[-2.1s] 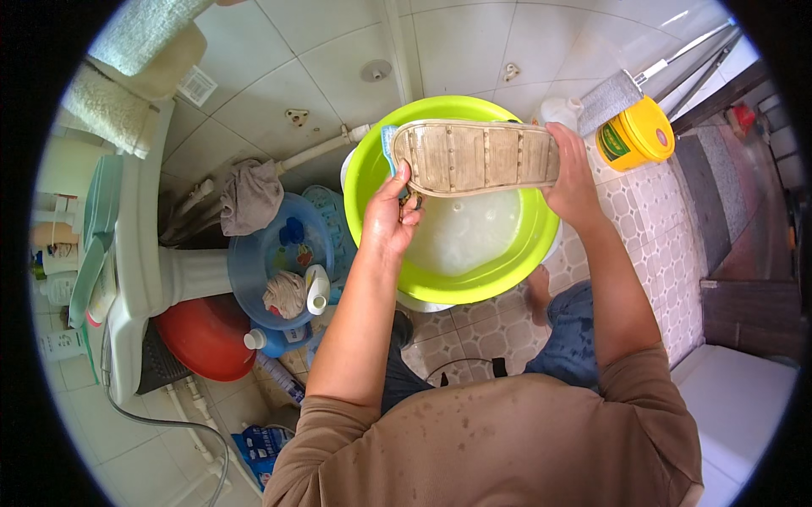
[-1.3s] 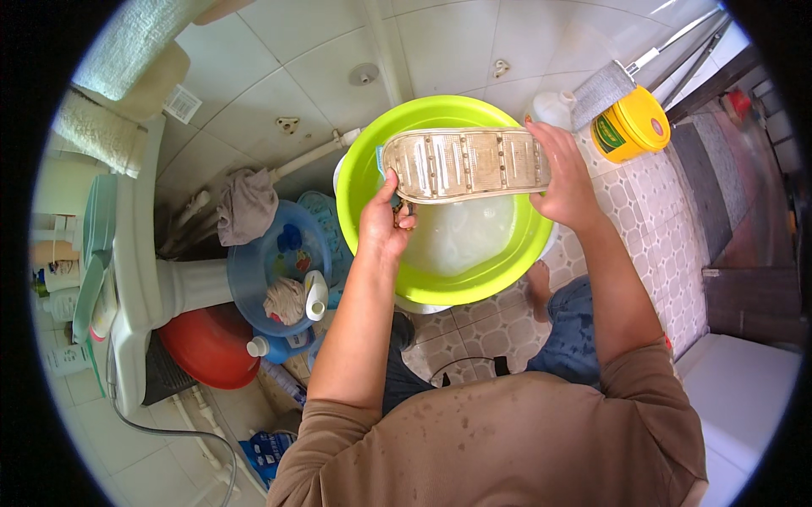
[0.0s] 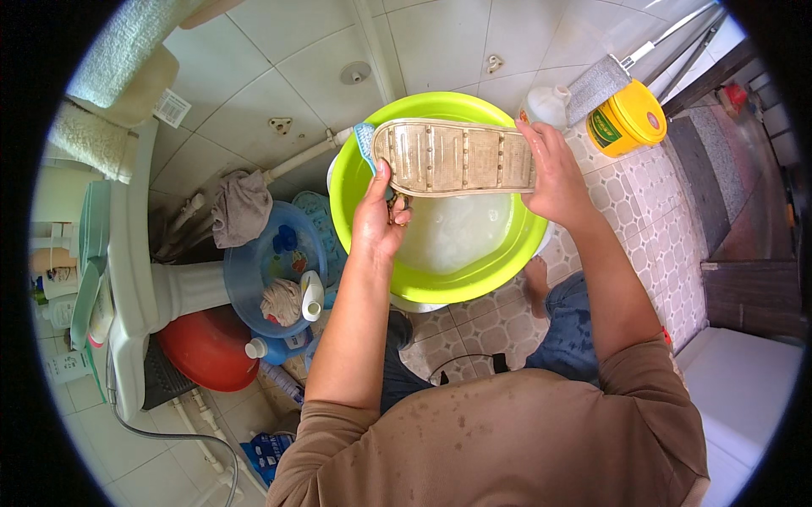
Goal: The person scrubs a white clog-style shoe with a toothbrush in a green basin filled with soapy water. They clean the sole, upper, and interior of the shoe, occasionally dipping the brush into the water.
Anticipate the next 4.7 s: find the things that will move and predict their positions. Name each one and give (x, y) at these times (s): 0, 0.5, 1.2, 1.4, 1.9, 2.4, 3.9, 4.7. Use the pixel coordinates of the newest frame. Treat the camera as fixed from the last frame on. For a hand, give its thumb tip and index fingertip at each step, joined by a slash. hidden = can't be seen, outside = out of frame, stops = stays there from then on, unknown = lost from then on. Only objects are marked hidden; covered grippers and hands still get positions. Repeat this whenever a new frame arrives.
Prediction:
white clog shoe: (455, 157) (455, 158) (480, 164) (473, 177) (460, 171) (463, 189) (513, 178) (518, 180)
blue scrubbing brush: (370, 155) (372, 156) (403, 171) (406, 180) (402, 181) (386, 181) (400, 185) (458, 200)
left hand: (379, 163)/(393, 168) (381, 163)/(396, 169) (403, 182)/(415, 183) (409, 187)/(407, 190) (408, 188)/(410, 185) (398, 186)/(404, 193) (396, 205)/(393, 196) (468, 236)/(456, 207)
right hand: (535, 179)/(523, 125) (537, 181)/(523, 126) (528, 169)/(507, 176) (513, 173)/(484, 184) (511, 202)/(497, 192) (510, 185)/(494, 190) (462, 174)/(452, 168) (471, 162)/(462, 165)

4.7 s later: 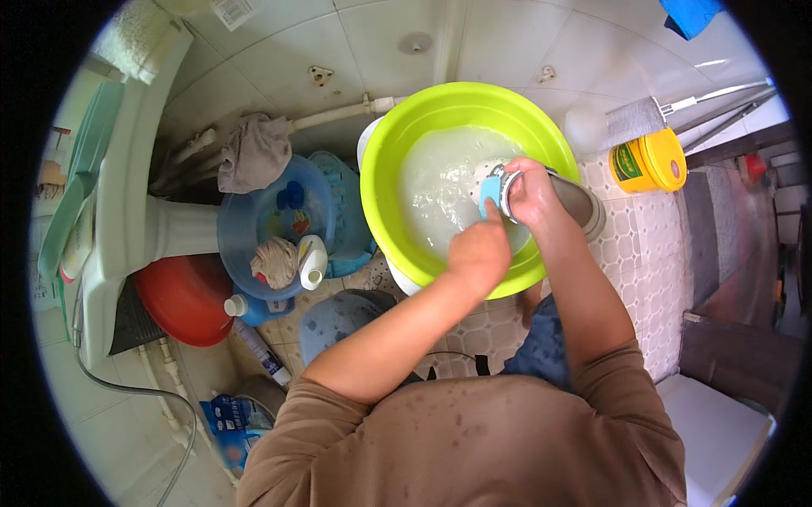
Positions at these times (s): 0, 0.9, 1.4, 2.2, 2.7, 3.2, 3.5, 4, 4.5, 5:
blue scrubbing brush: (488, 198) (487, 193) (485, 185) (482, 171) (496, 172) (441, 162) (497, 169) (483, 164) (447, 172) (472, 181)
left hand: (492, 236)/(484, 204) (487, 218)/(481, 194) (446, 193)/(439, 187) (469, 192)/(469, 185) (481, 204)/(482, 183) (439, 185)/(440, 170) (481, 193)/(482, 180) (481, 190)/(485, 177) (442, 189)/(442, 188) (469, 218)/(461, 192)
right hand: (510, 164)/(500, 164) (508, 165)/(497, 164) (504, 166)/(491, 164) (499, 188)/(504, 181) (499, 190)/(506, 184) (501, 181)/(495, 164) (500, 183)/(495, 171) (499, 183)/(499, 176) (501, 174)/(497, 165) (507, 164)/(498, 160)

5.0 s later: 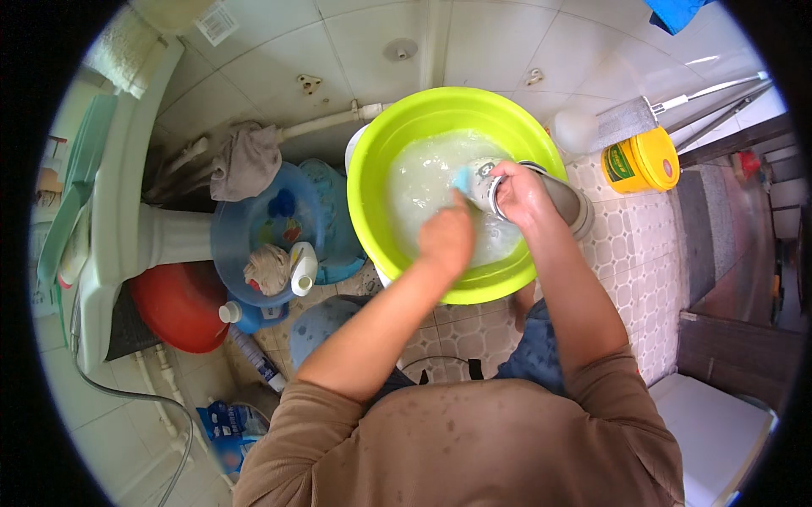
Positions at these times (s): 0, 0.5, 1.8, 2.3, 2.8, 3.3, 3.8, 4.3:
white clog shoe: (538, 188) (503, 170) (500, 171) hidden hidden hidden hidden hidden
blue scrubbing brush: (459, 185) (413, 173) (418, 157) (416, 155) (415, 149) (411, 147) (393, 141) (394, 144)
left hand: (457, 222)/(449, 196) (412, 204)/(405, 193) (414, 182)/(413, 167) (413, 181)/(413, 166) (413, 178)/(412, 160) (412, 172)/(410, 159) (422, 178)/(417, 156) (422, 177)/(422, 161)
right hand: (494, 168)/(485, 164) (510, 152)/(494, 139) (513, 149)/(489, 141) unknown

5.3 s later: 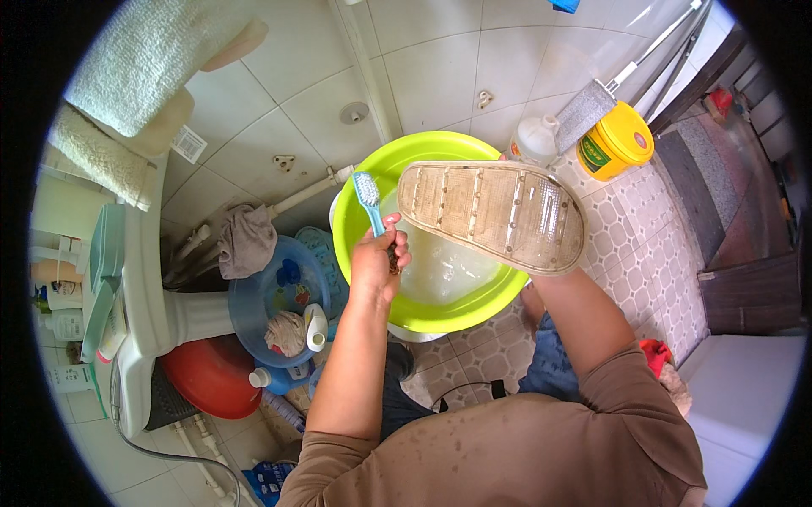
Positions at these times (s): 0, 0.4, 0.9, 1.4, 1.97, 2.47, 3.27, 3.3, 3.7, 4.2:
left hand: (390, 224)/(396, 219) (375, 209)/(398, 216) (376, 210)/(398, 216) (379, 217)/(392, 218) (394, 210)/(396, 204) (386, 209)/(415, 206) (385, 208)/(397, 213) (384, 207)/(396, 213) stops

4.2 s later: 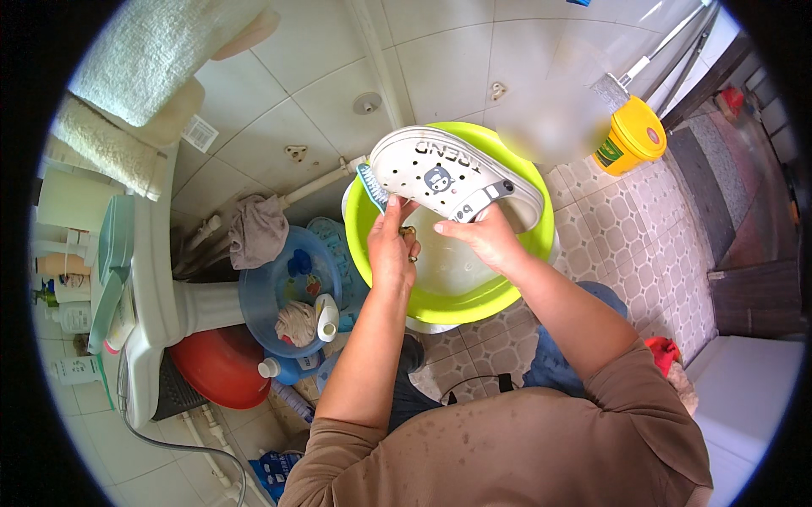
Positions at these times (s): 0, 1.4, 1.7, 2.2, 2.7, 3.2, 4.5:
white clog shoe: (454, 177) (571, 265) stops
blue scrubbing brush: (377, 195) (405, 201) (399, 219) (434, 303) (443, 326) (437, 326) (393, 338)
left hand: (392, 197)/(407, 197) (423, 208)/(425, 209) (417, 230)/(422, 228) (435, 321)/(438, 310) (443, 343)/(443, 331) (439, 345)/(440, 332) (414, 350)/(419, 342)
right hand: (438, 229)/(440, 188) (578, 269)/(576, 266) (594, 258)/(592, 253) (639, 225)/(634, 217) (592, 215)/(581, 201) (613, 195)/(598, 179) (468, 194)/(482, 194)

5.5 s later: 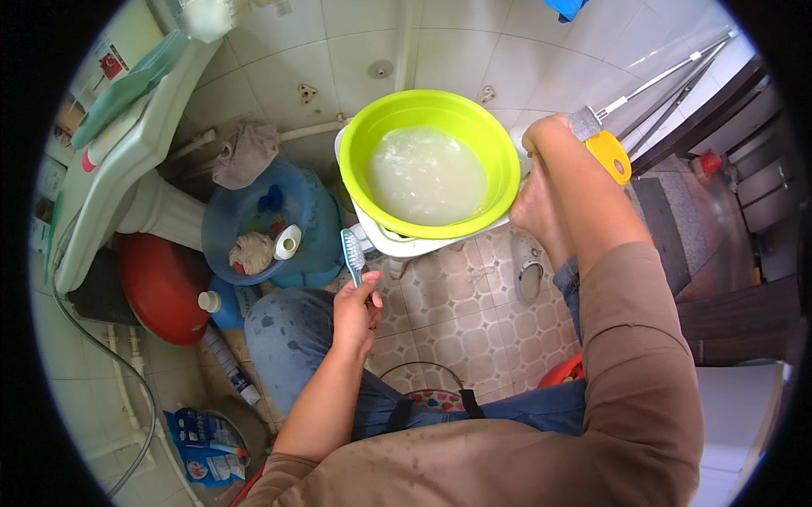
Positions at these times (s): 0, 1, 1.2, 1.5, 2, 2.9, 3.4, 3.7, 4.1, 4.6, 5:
blue scrubbing brush: (355, 264) (359, 260) (358, 264) (368, 260) (364, 261) (360, 259) (371, 256) (373, 256) (373, 257) stops
left hand: (371, 281)/(378, 275) (376, 277)/(382, 270) (374, 281)/(380, 276) (384, 279)/(390, 274) (380, 277)/(386, 271) (378, 275)/(384, 270) (385, 275)/(393, 270) (387, 275)/(395, 270) (388, 277)/(395, 272) (392, 280)/(399, 274) (394, 280)/(400, 276)
right hand: (539, 146)/(547, 150) (460, 175)/(462, 171) (453, 173)/(457, 174) (528, 139)/(535, 136) (565, 129)/(537, 133) (522, 184)/(526, 182) (534, 178)/(531, 178) (536, 180)/(531, 181) (536, 182)/(529, 180) (533, 192)/(530, 190) (529, 196)/(532, 191)

